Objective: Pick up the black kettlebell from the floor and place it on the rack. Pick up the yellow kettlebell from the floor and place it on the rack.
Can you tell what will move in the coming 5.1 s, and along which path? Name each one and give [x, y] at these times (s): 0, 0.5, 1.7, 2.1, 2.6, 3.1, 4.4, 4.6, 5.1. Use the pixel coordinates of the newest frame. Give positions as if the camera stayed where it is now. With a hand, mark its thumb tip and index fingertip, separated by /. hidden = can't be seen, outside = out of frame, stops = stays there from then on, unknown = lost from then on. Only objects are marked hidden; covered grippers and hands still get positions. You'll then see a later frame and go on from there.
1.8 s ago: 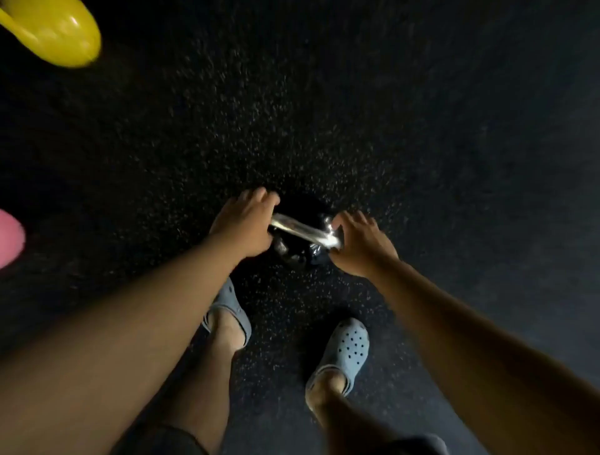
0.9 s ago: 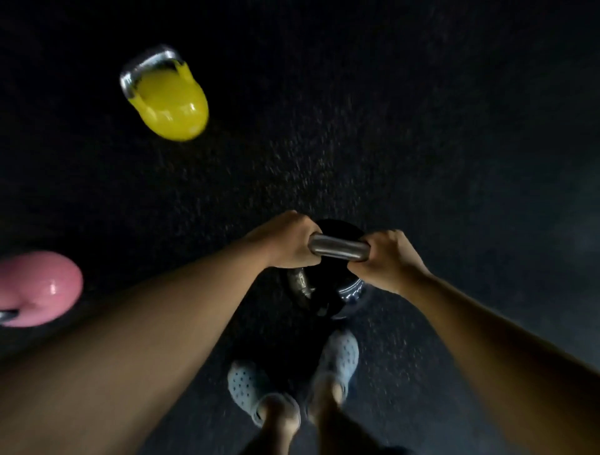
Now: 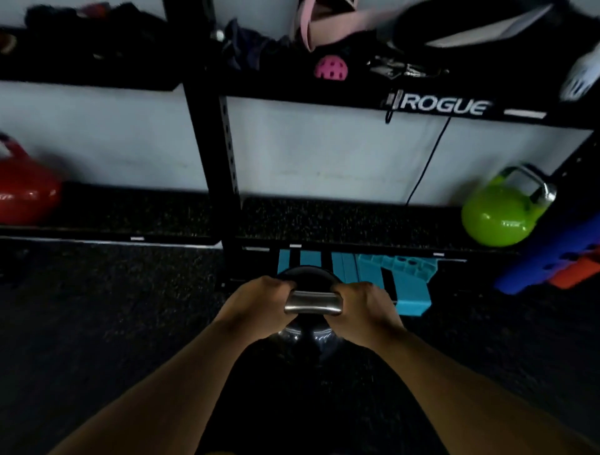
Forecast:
black kettlebell: [309, 314] [311, 213] [304, 201] stops
yellow kettlebell: outside outside outside outside outside outside [124, 193] [133, 187] [144, 187]
left hand: [295, 305]/[291, 305] [302, 192]/[303, 183] [255, 205]/[249, 185] [145, 342]/[152, 329] outside outside [103, 176]/[102, 175] [114, 172]/[114, 170] [138, 164]/[139, 160]
right hand: [330, 309]/[331, 306] [327, 190]/[318, 178] [278, 189]/[272, 168] [184, 292]/[181, 282] outside outside [125, 178]/[137, 177] [138, 172]/[147, 171] [158, 160]/[163, 157]

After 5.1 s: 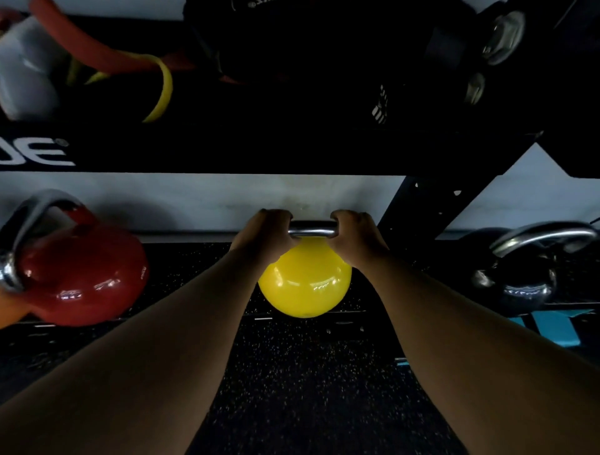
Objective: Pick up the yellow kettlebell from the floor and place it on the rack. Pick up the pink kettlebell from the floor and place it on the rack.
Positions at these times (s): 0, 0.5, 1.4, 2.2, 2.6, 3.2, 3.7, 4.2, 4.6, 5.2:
pink kettlebell: outside outside outside outside outside outside outside [190, 311] [208, 284] [208, 282]
left hand: [294, 237]/[288, 226] [291, 241]/[286, 207] unknown
right hand: [330, 233]/[329, 222] [326, 236]/[322, 208] outside outside outside outside outside [174, 301]/[181, 294] [201, 253]/[201, 245] [199, 240]/[209, 228]

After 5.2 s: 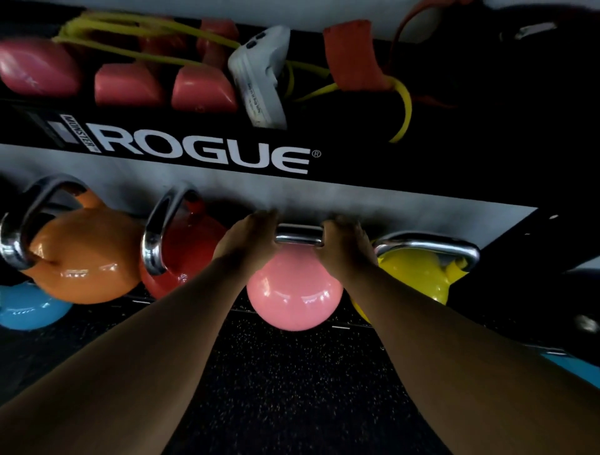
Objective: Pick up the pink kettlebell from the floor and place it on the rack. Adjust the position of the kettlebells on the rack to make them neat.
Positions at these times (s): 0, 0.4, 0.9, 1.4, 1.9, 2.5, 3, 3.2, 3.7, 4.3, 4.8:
pink kettlebell: [294, 283] [274, 279] stops
left hand: [280, 242]/[279, 225] [318, 272]/[322, 231] outside outside outside outside outside outside outside outside [599, 312]/[594, 300]
right hand: [316, 245]/[324, 235] [401, 288]/[400, 262] outside outside outside outside outside outside outside outside outside

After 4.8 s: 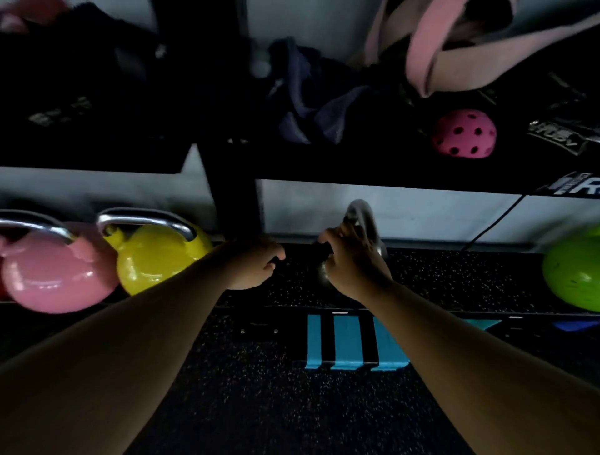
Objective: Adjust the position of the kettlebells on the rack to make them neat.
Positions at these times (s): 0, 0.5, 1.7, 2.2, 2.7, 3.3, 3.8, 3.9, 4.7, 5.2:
yellow kettlebell: [157, 253] [157, 253] [159, 260] [161, 262] [160, 259] [155, 258] [152, 258] [153, 258] [139, 253] [139, 253]
pink kettlebell: [58, 267] [58, 267] [58, 267] [58, 267] [58, 267] [58, 267] [58, 267] [58, 267] [58, 267] [105, 269]
left hand: [269, 262]/[280, 253] [98, 262]/[119, 242] [133, 199]/[139, 198] [143, 198]/[151, 193] [146, 191]/[167, 191] [154, 191]/[174, 196] [152, 194]/[170, 195] [151, 194]/[169, 193] [101, 210]/[117, 195] outside/[6, 202]
right hand: [326, 258]/[319, 240] [175, 244]/[168, 232] [136, 222]/[160, 236] [159, 229]/[161, 220] [147, 221]/[153, 211] [142, 223]/[157, 209] [141, 223]/[156, 208] [143, 224]/[158, 209] [104, 223]/[123, 204] outside/[36, 211]

